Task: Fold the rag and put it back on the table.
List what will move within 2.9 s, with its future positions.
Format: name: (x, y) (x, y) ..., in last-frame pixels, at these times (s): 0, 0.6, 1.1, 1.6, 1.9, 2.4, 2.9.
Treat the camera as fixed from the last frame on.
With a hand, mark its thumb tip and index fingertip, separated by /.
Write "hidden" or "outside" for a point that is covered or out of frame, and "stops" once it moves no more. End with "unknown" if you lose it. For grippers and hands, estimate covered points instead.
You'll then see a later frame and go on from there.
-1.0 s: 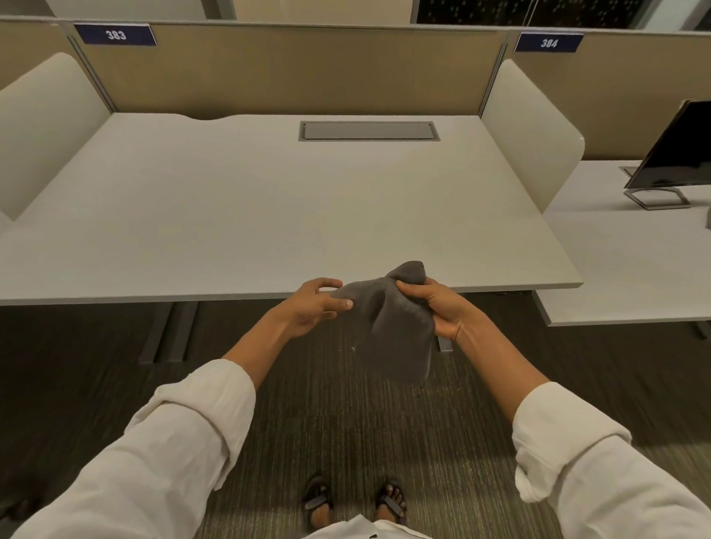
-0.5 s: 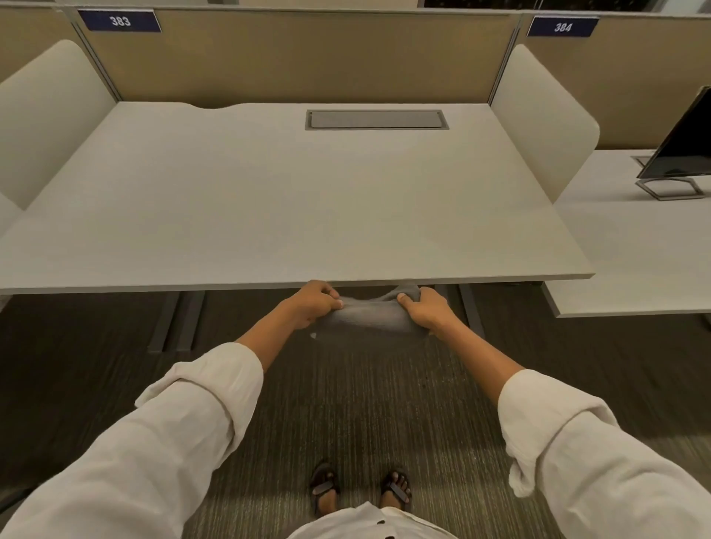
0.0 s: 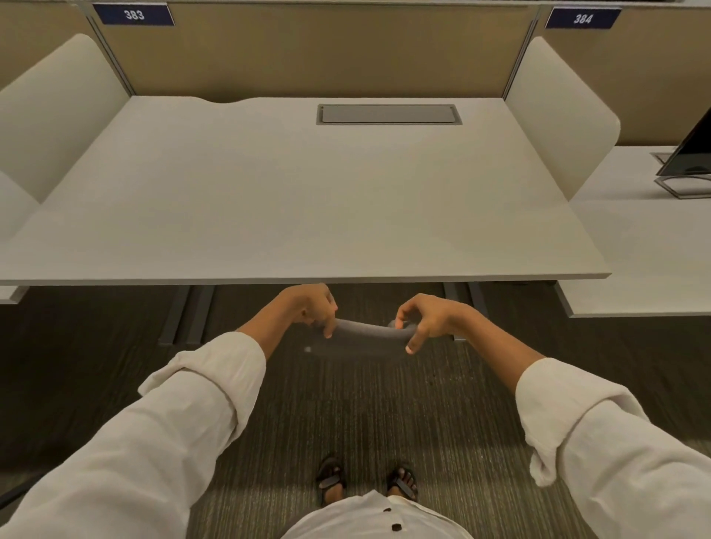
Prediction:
gray cloth rag: (364, 337) (360, 325) (364, 313) (345, 271) (313, 280) (199, 258) (109, 242)
left hand: (330, 336)/(334, 322) (327, 325)/(328, 314) (332, 308)/(331, 301) (299, 247)/(301, 255) (260, 261)/(268, 267) (154, 268)/(152, 262) (66, 260)/(59, 260)
right hand: (405, 349)/(398, 332) (394, 325)/(389, 305) (398, 307)/(392, 297) (374, 237)/(377, 231) (331, 239)/(338, 236) (214, 225)/(217, 214) (124, 205)/(97, 190)

